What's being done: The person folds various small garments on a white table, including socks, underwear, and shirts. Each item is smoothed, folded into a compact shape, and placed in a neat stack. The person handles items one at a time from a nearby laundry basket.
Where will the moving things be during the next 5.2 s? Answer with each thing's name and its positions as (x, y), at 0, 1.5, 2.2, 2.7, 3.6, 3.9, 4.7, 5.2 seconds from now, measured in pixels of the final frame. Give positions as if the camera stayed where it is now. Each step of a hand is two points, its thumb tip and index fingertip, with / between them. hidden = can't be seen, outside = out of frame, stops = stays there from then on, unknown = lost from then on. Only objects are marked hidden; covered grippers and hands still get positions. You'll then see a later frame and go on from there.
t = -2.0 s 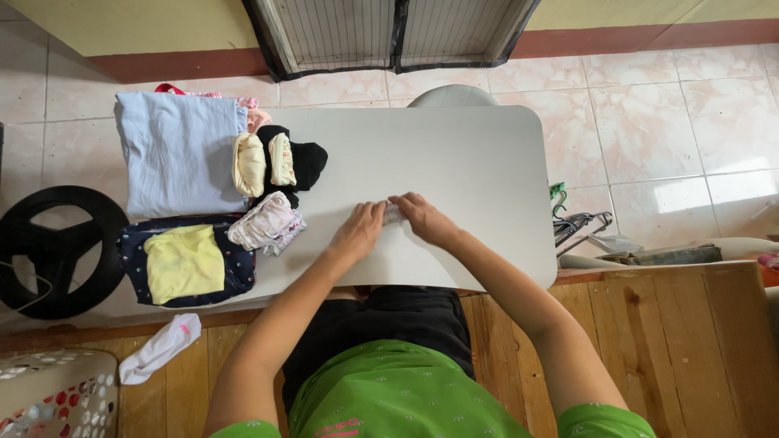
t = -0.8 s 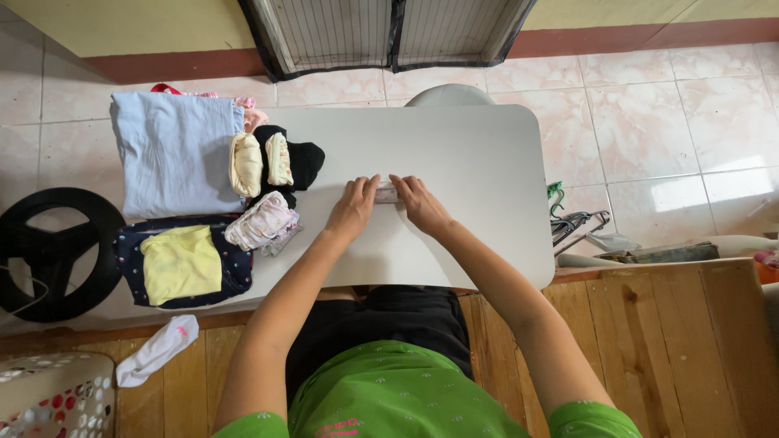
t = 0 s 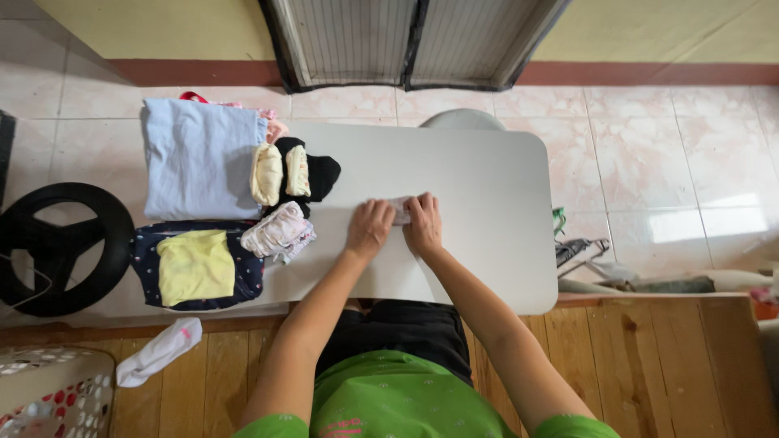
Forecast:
small pale lilac rolled underwear: (400, 211) (328, 257) (307, 193) (303, 255) outside outside hidden hidden
bundle of white floral rolled underwear: (279, 232) (344, 242) (330, 175) (333, 212) (180, 421) (161, 426) outside (124, 437)
bunch of cream and black rolled garments: (282, 173) (282, 173) (292, 172) (316, 228) outside outside outside outside
left hand: (386, 220)/(388, 215) (318, 231)/(322, 226) (313, 181)/(279, 166) (318, 247)/(284, 220) outside outside (139, 428)/outside (309, 213)/(309, 188)
right hand: (412, 221)/(408, 208) (343, 259)/(343, 224) (348, 188)/(326, 172) (354, 219)/(326, 207) outside/(176, 423) (177, 425)/(168, 390) (199, 380)/(194, 375) (343, 229)/(339, 224)

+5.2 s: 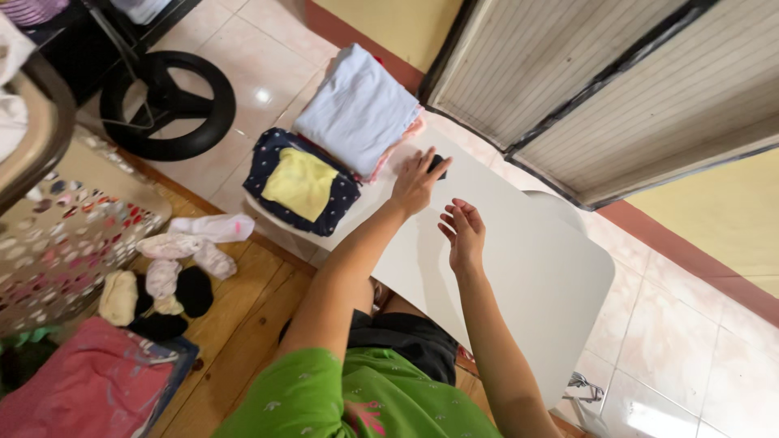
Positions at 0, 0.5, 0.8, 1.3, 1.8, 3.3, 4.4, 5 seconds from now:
black rolled sock bundle: (437, 165) (340, 208) (173, 290) hidden hidden hidden hidden hidden
folded navy polka-dot stack with yellow cloth: (301, 183) (301, 183) (301, 183) (298, 180) (291, 181) (121, 295) outside outside
folded clothes stack with light blue top: (359, 109) (359, 109) (359, 109) (359, 109) (359, 109) (58, 240) outside outside
left hand: (430, 181)/(447, 162) (338, 221)/(322, 197) (172, 299)/(135, 293) (279, 171)/(241, 150) (266, 179)/(244, 147) (62, 366)/(13, 338) outside outside
right hand: (458, 209)/(455, 203) (374, 210)/(370, 204) (281, 237)/(277, 232) (305, 194)/(320, 199) (298, 188)/(305, 174) (125, 295)/(139, 268) (104, 402)/(77, 392) outside

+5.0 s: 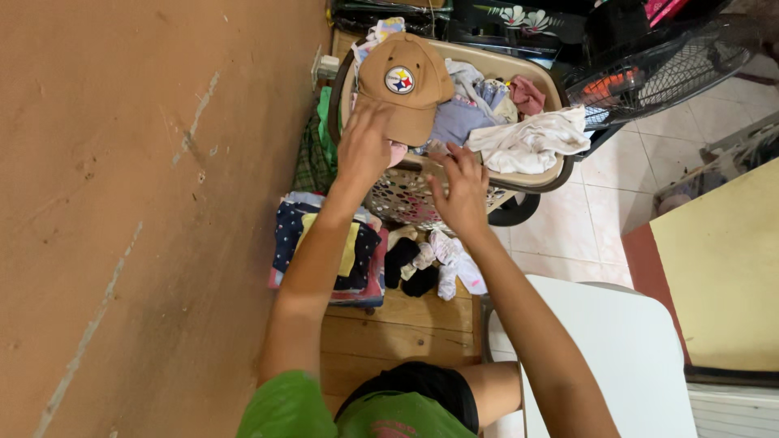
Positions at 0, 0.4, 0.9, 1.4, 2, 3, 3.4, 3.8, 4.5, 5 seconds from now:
tan baseball cap with logo: (403, 85) (405, 80) (320, 13) (357, 145) (357, 145) hidden hidden hidden hidden hidden
pink T-shirt with black lettering: (392, 151) (392, 151) (392, 151) (390, 116) (503, 147) outside outside (576, 432) outside outside
left hand: (389, 136)/(390, 109) (395, 131)/(414, 96) (315, 99)/(307, 57) (406, 147)/(381, 68) (552, 239)/(552, 236) outside (689, 370)/(698, 350) (552, 383)/(557, 380) outside outside
right hand: (431, 181)/(436, 159) (438, 186)/(447, 154) (441, 190)/(451, 156) (436, 200)/(448, 160) (463, 206)/(475, 179) outside outside outside outside outside

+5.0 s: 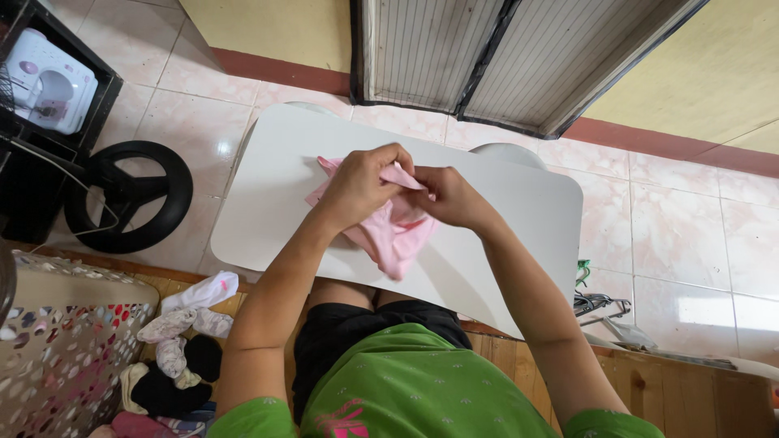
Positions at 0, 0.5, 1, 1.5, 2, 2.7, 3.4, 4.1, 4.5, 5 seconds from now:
pink T-shirt with black lettering: (387, 217) (395, 177) (375, 219) (375, 197) (383, 203) (394, 188) (370, 221) (380, 186) (424, 216) (404, 196)
left hand: (400, 184)/(402, 170) (379, 158)/(370, 144) (374, 190)/(371, 173) (341, 166)/(351, 145) (363, 194)/(374, 165) (386, 194)/(388, 185) (380, 162)/(389, 164) (214, 155)/(228, 155) (425, 209)/(414, 176) (336, 182)/(350, 165)
right hand: (417, 192)/(403, 167) (428, 123)/(433, 155) (393, 189)/(386, 181) (411, 208)/(419, 198) (396, 211)/(387, 187) (400, 168)/(405, 174) (382, 192)/(379, 196) (465, 178)/(472, 169) (445, 160)/(416, 171) (502, 145)/(475, 145)

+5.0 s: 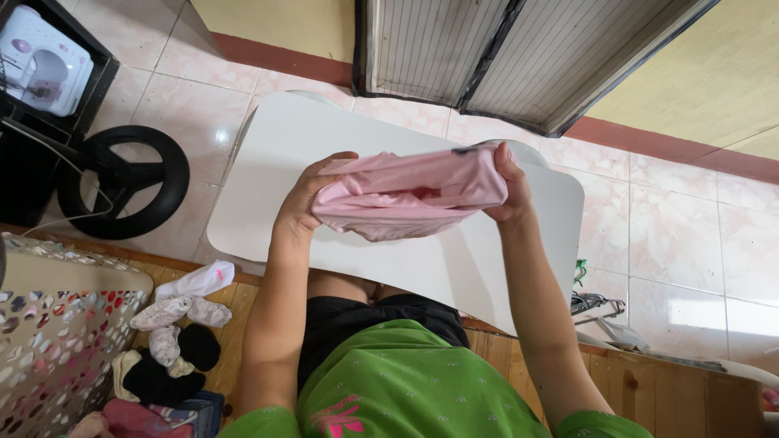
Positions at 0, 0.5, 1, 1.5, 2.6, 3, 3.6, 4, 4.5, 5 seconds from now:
pink T-shirt with black lettering: (408, 192) (410, 196) (411, 192) (368, 179) (423, 145) (442, 107) (479, 178) (427, 187) (388, 190) (373, 219)
left hand: (339, 175)/(355, 159) (395, 164)/(423, 161) (359, 186)/(372, 189) (267, 135)/(250, 136) (295, 112)/(302, 103) (293, 84)/(288, 84) (413, 206)/(409, 206) (329, 187)/(338, 182) (299, 202)/(298, 190) (269, 189)/(271, 195)
right hand: (509, 145)/(481, 143) (389, 181)/(380, 191) (450, 174)/(445, 157) (460, 154)/(448, 153) (567, 112)/(611, 59) (595, 132)/(600, 119) (428, 103)/(412, 65) (446, 252)/(452, 232) (444, 258)/(439, 240) (471, 199)/(471, 192)

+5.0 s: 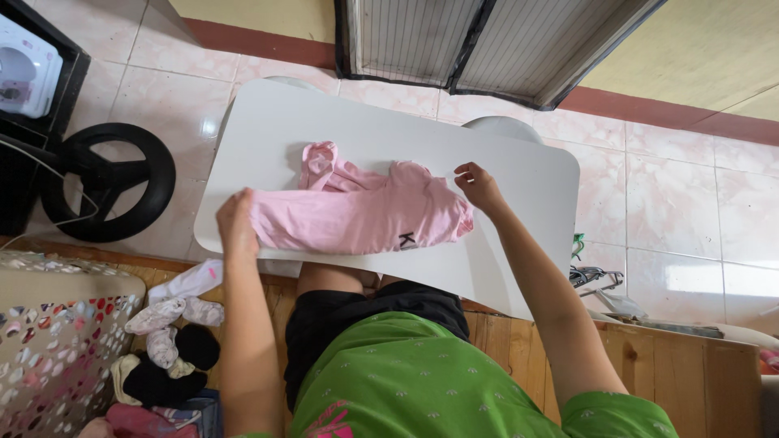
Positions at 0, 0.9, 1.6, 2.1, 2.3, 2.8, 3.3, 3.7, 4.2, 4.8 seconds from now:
pink T-shirt with black lettering: (359, 209) (371, 207) (390, 209) (412, 219) (420, 226) (428, 180) (435, 109) (421, 132) (473, 48) (481, 54)
left hand: (248, 188)/(251, 193) (395, 211)/(394, 192) (416, 248)/(426, 227) (413, 242)/(408, 234) (401, 234)/(400, 228) (303, 128)/(305, 142) (300, 23)/outside (314, 150)/(319, 147) outside outside
right hand: (458, 179)/(457, 173) (407, 210)/(404, 197) (443, 227)/(442, 227) (466, 248)/(472, 232) (487, 228)/(495, 211) (589, 131)/(587, 116) (620, 37)/(614, 28) (543, 133)/(542, 129) outside (710, 8)/outside

